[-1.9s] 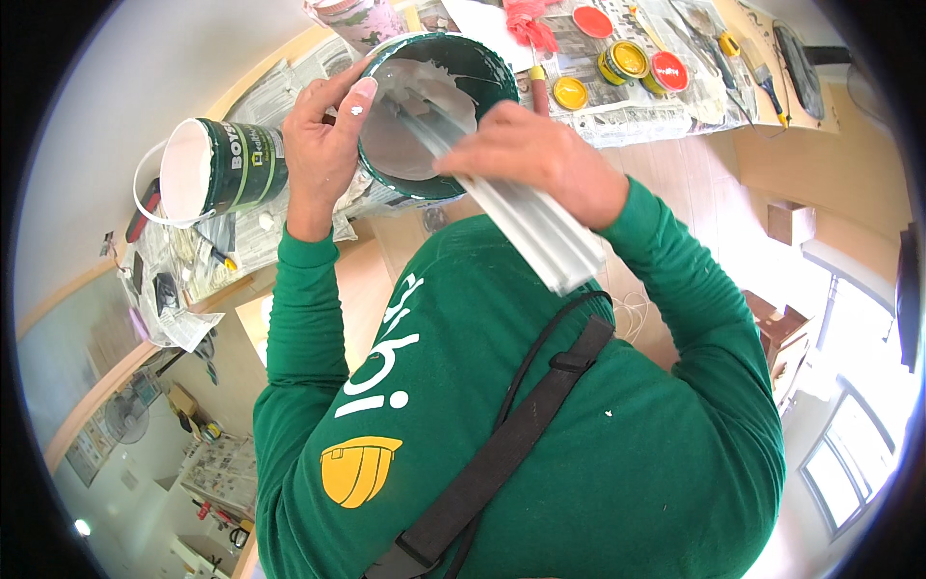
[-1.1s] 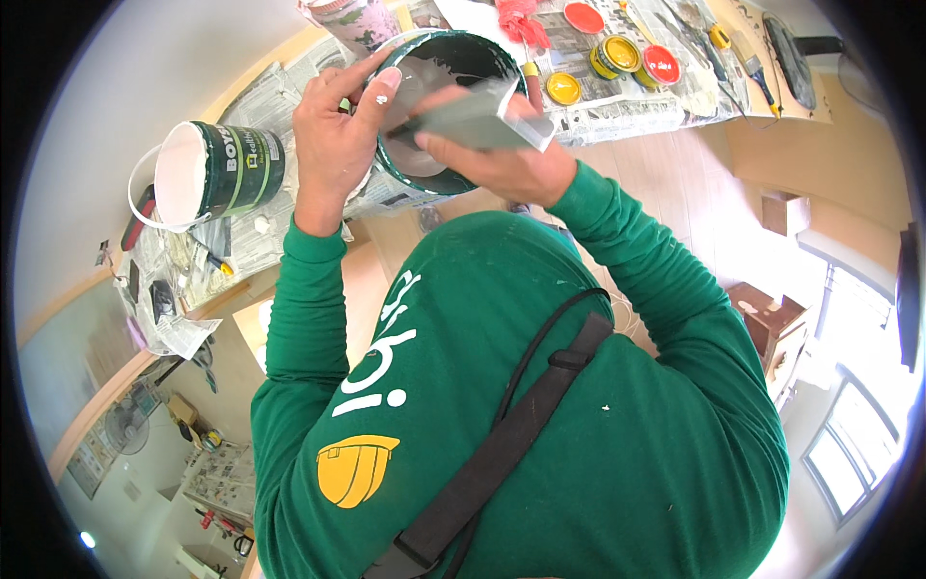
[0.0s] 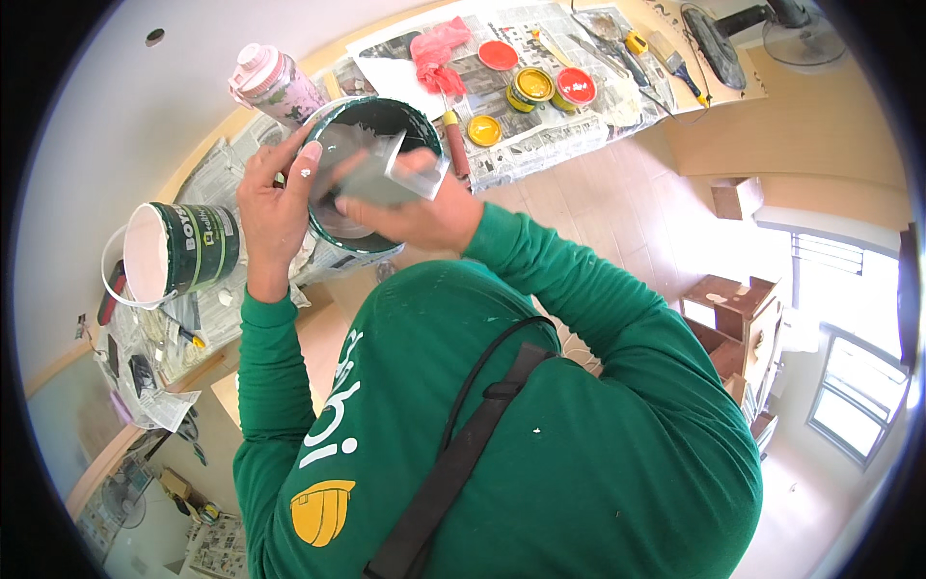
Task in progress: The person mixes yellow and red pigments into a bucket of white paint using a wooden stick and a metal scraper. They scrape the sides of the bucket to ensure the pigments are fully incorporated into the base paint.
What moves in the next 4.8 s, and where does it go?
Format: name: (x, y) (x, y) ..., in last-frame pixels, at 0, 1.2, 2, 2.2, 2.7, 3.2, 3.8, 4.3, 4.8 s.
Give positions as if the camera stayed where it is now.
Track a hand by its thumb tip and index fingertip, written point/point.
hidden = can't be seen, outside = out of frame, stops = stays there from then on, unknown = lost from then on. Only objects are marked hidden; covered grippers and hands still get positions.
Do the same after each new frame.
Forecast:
dark green mixing bucket: (376, 175) (369, 157) (366, 167) (368, 167) (390, 162) (373, 159) (354, 158) (325, 171) (299, 202)
long gray metal channel scraper: (380, 169) (471, 124) (416, 151) (403, 173) (420, 168) (399, 150) (426, 66) (436, 82) (253, 134)
left hand: (309, 149)/(308, 122) (304, 127)/(304, 109) (309, 139)/(309, 118) (311, 141)/(309, 119) (334, 138)/(324, 119) (309, 139)/(304, 120) (277, 148)/(274, 136) (251, 161)/(251, 154) (222, 202)/(242, 189)
right hand: (353, 199)/(346, 176) (517, 107)/(495, 98) (379, 185)/(367, 161) (378, 187)/(365, 158) (385, 173)/(375, 151) (375, 169)/(367, 147) (420, 63)/(406, 61) (436, 70)/(424, 74) (243, 153)/(255, 113)

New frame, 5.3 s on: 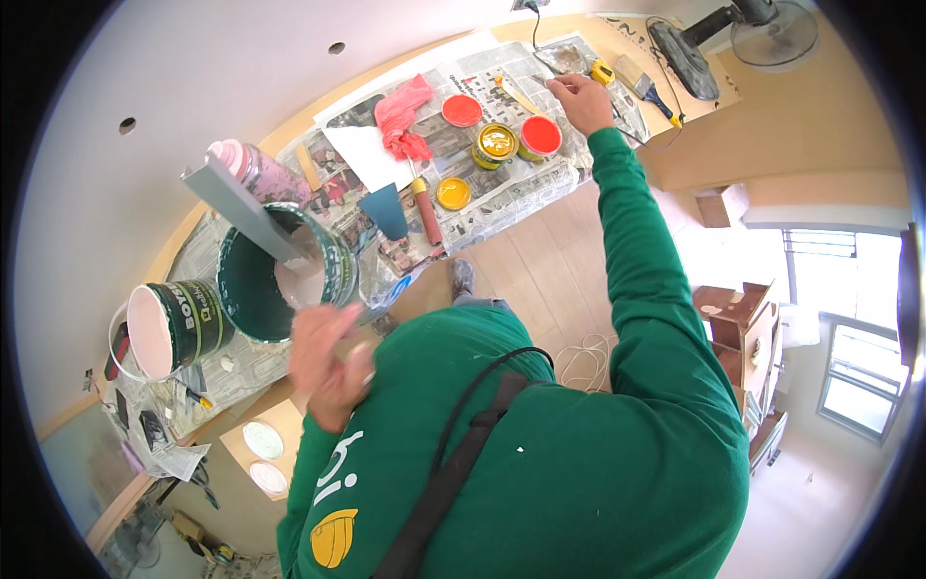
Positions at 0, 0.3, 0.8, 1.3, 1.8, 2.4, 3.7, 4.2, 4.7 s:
flat wooden stick: (517, 94) (517, 94) (517, 92) (531, 86) (506, 73) (285, 308) (623, 124) (665, 151) (644, 153)
red paint can lid: (462, 110) (462, 110) (457, 114) (438, 92) (387, 161) (275, 308) (443, 113) (458, 109) (458, 109)
left hand: (357, 329)/(348, 295) (434, 163)/(417, 141) (460, 135)/(441, 89) (449, 114)/(417, 76) (404, 197)/(351, 132) (305, 322)/(237, 291) (460, 133)/(424, 98) (549, 201)/(519, 161) (556, 165)/(506, 137)
right hand: (544, 84)/(552, 85) (519, 106)/(531, 103) (517, 112)/(518, 110) (525, 97)/(528, 99) (527, 80)/(513, 84) (346, 246)/(352, 239) (637, 139)/(622, 134) (667, 180)/(655, 175) (651, 185)/(639, 177)

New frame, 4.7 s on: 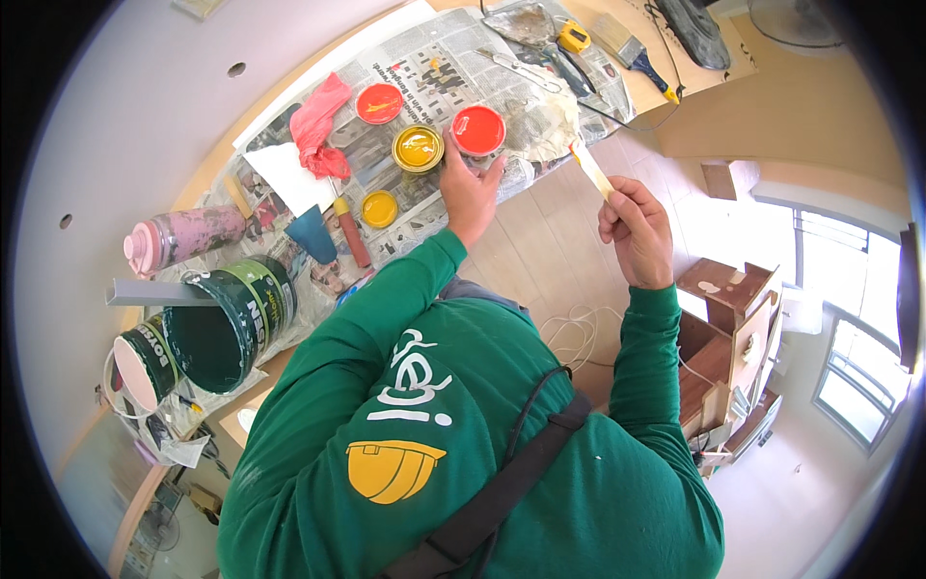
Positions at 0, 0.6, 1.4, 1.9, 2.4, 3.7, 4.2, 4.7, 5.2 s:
flat wooden stick: (593, 171) (612, 179) (210, 249) (168, 378) (190, 350) (230, 322) (226, 342) (226, 358) (251, 332)
small can of red pigment: (477, 132) (514, 142) (195, 372) (201, 368) (199, 367) (190, 378) stops
left hand: (505, 158)/(445, 127) (525, 168)/(479, 127) (230, 380)/(173, 361) (226, 377)/(175, 363) (225, 373)/(172, 363) (217, 381)/(172, 365) stops
right hand: (616, 194)/(603, 181) (636, 209)/(624, 183) (230, 266)/(226, 234) (164, 381)/(158, 362) (181, 349)/(190, 335) (230, 320)/(232, 303) (230, 344)/(227, 327) (248, 357)/(224, 363) (280, 333)/(261, 337)

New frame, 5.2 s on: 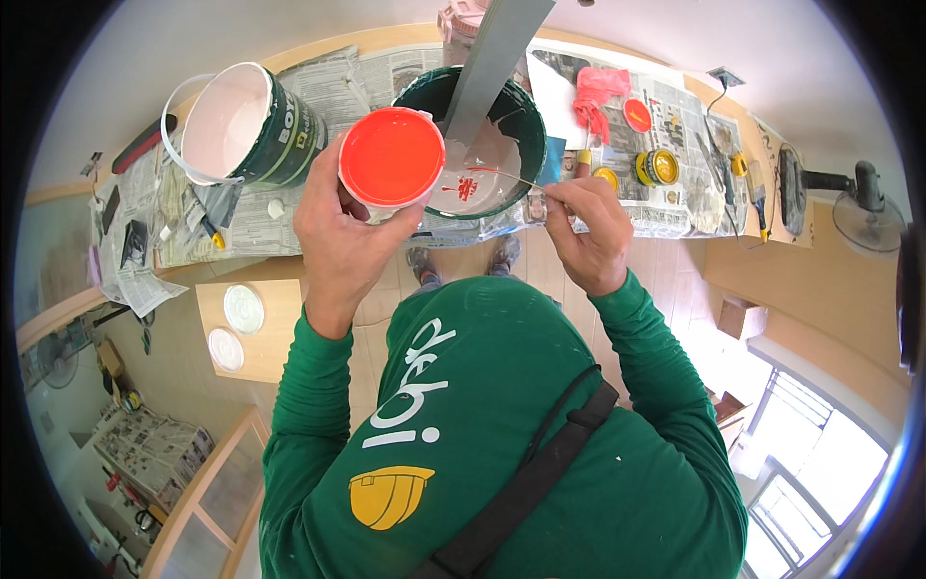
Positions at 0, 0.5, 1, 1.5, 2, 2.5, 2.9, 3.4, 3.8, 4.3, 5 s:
flat wooden stick: (521, 181) (523, 178) (540, 173) (508, 179) (553, 173) (607, 188) (738, 229) (746, 292) (732, 286) (728, 246) (754, 200)
small can of red pigment: (391, 159) (391, 158) (392, 159) (433, 155) (431, 145) (516, 151) (684, 197) (712, 200) (696, 180) stops
small can of yellow pigment: (658, 166) (658, 166) (658, 166) (658, 166) (658, 166) (658, 166) (658, 166) (658, 166) (658, 166) (658, 166) (664, 190)
left hand: (421, 195)/(365, 128) (421, 192)/(365, 128) (420, 195)/(366, 132) (461, 193)/(409, 126) (458, 185)/(407, 119) (505, 193)/(461, 109) (633, 229)/(628, 152) (691, 217)/(685, 176) (679, 204)/(658, 154) (635, 199)/(628, 163) (655, 217)/(660, 159)
right hand: (551, 205)/(551, 193) (550, 199)/(549, 186) (563, 187)/(562, 175) (545, 211)/(551, 198) (592, 207)/(601, 190) (640, 194)/(626, 189) (754, 255)/(745, 244) (754, 309)/(748, 303) (744, 304)/(738, 298) (742, 266)/(735, 259) (770, 221)/(768, 207)

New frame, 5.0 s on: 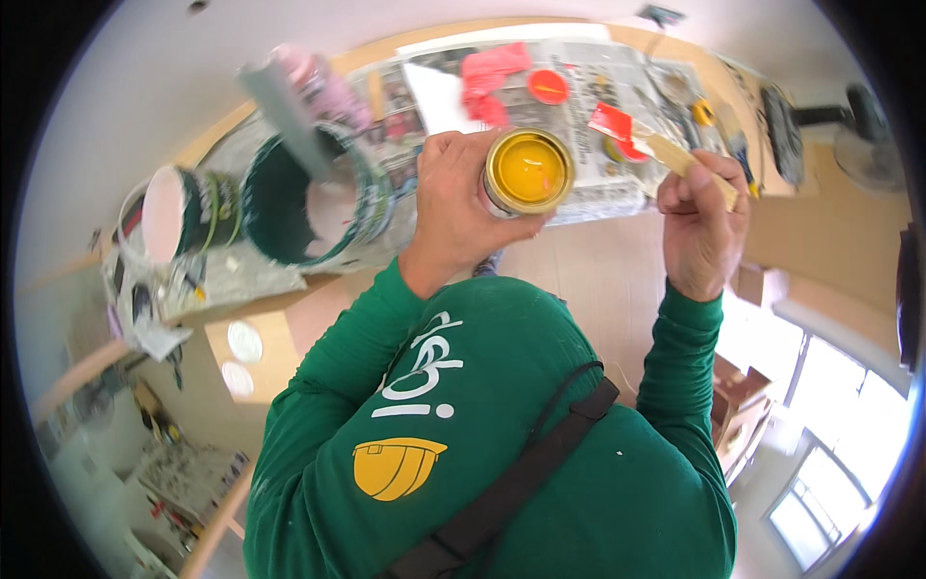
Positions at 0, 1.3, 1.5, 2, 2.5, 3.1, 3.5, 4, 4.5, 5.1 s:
flat wooden stick: (666, 149) (329, 178) (357, 165) (396, 211) (394, 211) (415, 187) (352, 183) (336, 193) (394, 180) (419, 190)
small can of yellow pigment: (527, 172) (248, 243) (230, 243) (229, 238) (229, 239) (229, 244) (247, 238) (253, 238) (228, 236) (231, 234)
left hand: (536, 206)/(512, 137) (285, 252)/(231, 218) (271, 249)/(215, 221) (270, 248)/(216, 215) (271, 249)/(219, 216) (272, 253)/(219, 220) (290, 248)/(236, 209) (297, 245)/(243, 206) (275, 243)/(219, 208) (277, 242)/(222, 206)
right hand: (697, 172)/(693, 154) (309, 167)/(307, 165) (340, 156)/(341, 143) (392, 230)/(375, 216) (394, 231)/(378, 219) (412, 197)/(411, 185) (336, 195)/(334, 175) (309, 187)/(316, 182) (386, 184)/(385, 168) (415, 198)/(415, 185)

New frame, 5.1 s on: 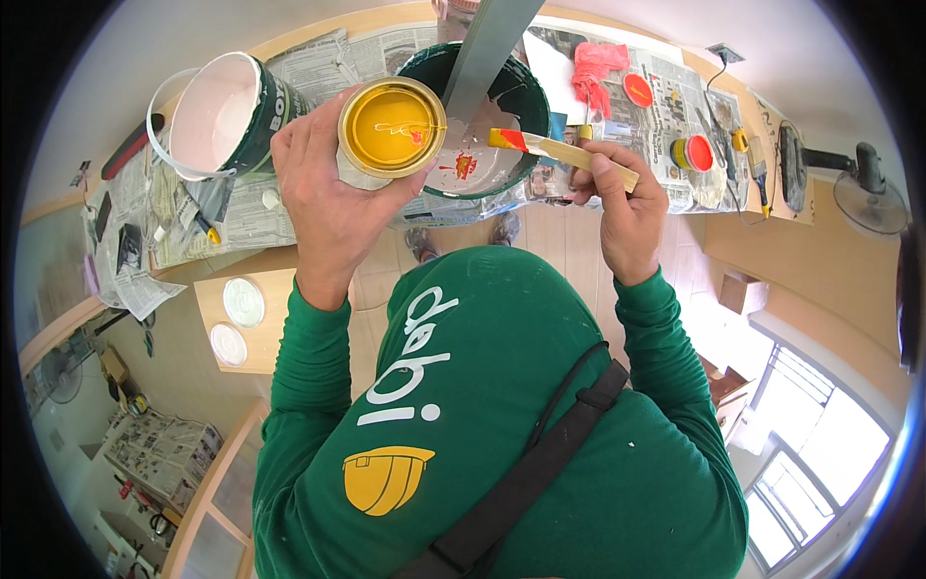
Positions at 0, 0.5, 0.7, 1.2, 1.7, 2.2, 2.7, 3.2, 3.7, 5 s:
dark green mixing bucket: (472, 122) (472, 122) (472, 122) (472, 122) (472, 122) (472, 122) (472, 122) (472, 122) (481, 120) (537, 177)
long gray metal channel scraper: (485, 52) (485, 52) (485, 52) (485, 52) (485, 52) (485, 52) (485, 52) (485, 52) (527, 63) (652, 205)
flat wooden stick: (564, 152) (581, 147) (508, 148) (559, 178) (694, 177) (712, 201) (702, 109) (681, 112) stops
small can of yellow pigment: (392, 129) (402, 136) (431, 134) (478, 122) (666, 157) stops
left hand: (417, 163)/(364, 95) (428, 168)/(378, 101) (454, 172)/(405, 101) (487, 165)/(443, 88) (631, 185)/(635, 116) (654, 182)/(648, 140) (611, 195)/(610, 152) (409, 246)/(410, 238) (410, 78)/(400, 67) (481, 121)/(487, 90)
right hand: (598, 159)/(585, 147) (629, 162)/(610, 138) (562, 198)/(558, 164) (618, 232)/(624, 205) (745, 213)/(724, 190) (735, 230)/(726, 216) (725, 127)/(713, 120) (710, 87)/(705, 81) (480, 93)/(483, 66) (547, 192)/(549, 159)

